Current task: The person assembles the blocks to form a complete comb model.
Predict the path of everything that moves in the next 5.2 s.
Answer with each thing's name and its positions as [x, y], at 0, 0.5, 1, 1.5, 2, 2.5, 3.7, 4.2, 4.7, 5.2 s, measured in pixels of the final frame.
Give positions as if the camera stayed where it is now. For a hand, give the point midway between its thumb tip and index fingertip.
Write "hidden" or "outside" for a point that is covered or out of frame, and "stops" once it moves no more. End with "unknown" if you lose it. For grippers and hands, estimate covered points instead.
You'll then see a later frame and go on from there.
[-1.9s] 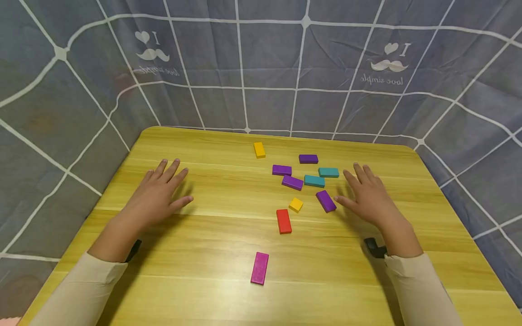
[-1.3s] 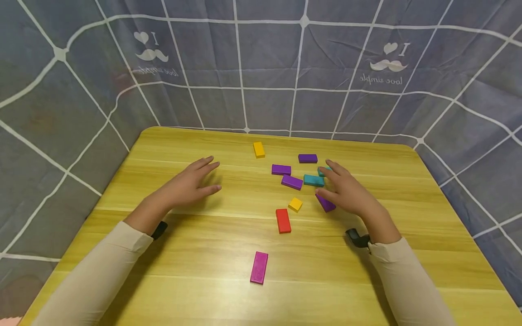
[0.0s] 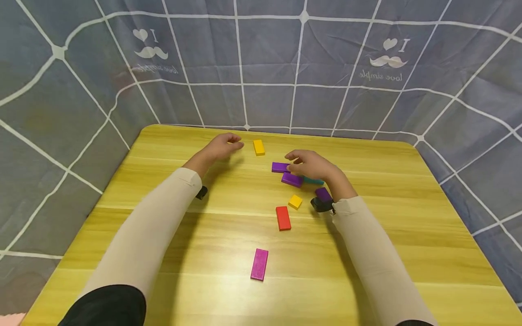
yellow rectangular block: [259, 147] [259, 147] [260, 147] [259, 147] [259, 150] [259, 153] [259, 157] stops
purple rectangular block: [281, 168] [281, 168] [280, 167] [276, 168] [274, 167] [273, 171] [272, 178] [271, 178] [268, 177] [269, 181]
left hand: [239, 141] [252, 145] [255, 147] [255, 149] [254, 153] [254, 155] [254, 159] [255, 159] [254, 158] [255, 162]
right hand: [283, 164] [279, 163] [277, 166] [274, 166] [272, 166] [271, 169] [266, 178] [268, 180] stops

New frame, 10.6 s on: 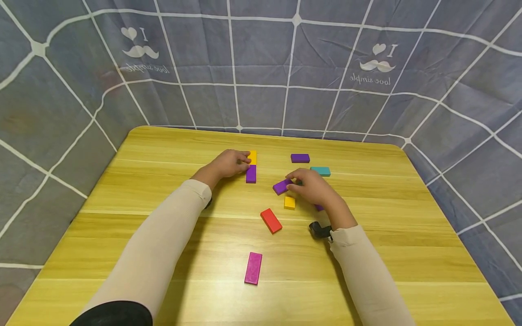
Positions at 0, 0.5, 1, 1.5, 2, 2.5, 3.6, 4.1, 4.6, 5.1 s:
purple rectangular block: [283, 186] [282, 187] [285, 191] [281, 193] [277, 191] [272, 190] [265, 196] [263, 196] [262, 196] [258, 195]
right hand: [284, 183] [284, 190] [284, 196] [279, 196] [275, 193] [269, 193] [263, 198] [262, 197] [260, 197] [257, 197]

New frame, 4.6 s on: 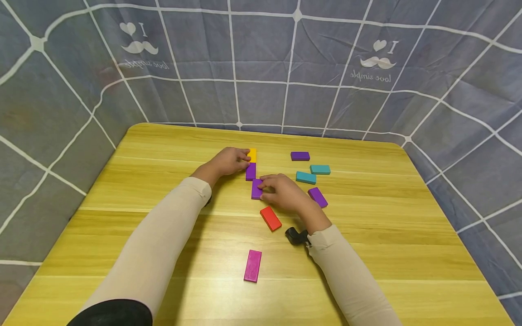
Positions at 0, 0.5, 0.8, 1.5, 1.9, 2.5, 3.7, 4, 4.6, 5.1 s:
right hand: [257, 192] [253, 192] [252, 191] [249, 191] [249, 191] [249, 191] [250, 192] [250, 192] [259, 185] [281, 192]

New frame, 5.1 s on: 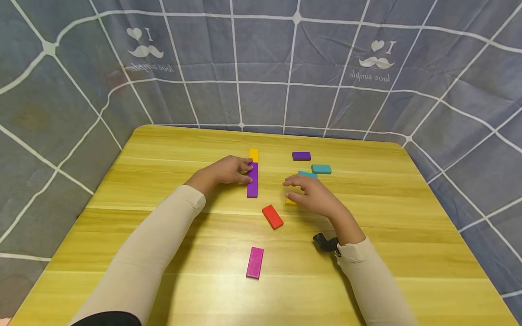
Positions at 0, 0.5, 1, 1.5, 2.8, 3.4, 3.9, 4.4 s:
small yellow square block: [290, 199] [290, 199] [291, 198] [290, 199] [270, 198] [265, 197] [262, 200] [261, 203]
right hand: [282, 191] [292, 200] [291, 203] [290, 203] [270, 201] [265, 200] [262, 203] [261, 205]

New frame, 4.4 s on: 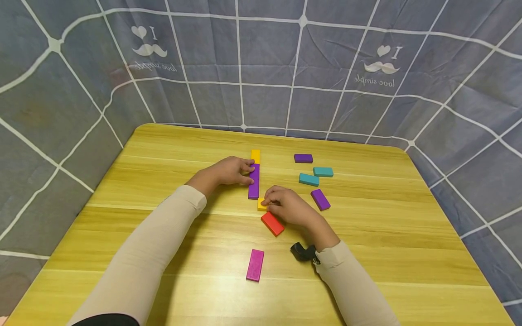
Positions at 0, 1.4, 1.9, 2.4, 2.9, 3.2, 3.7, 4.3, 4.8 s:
small yellow square block: [263, 206] [252, 203] stops
right hand: [262, 207] [251, 207] [252, 206] [252, 206] [251, 206] [252, 206] [251, 207] [255, 203] [267, 209]

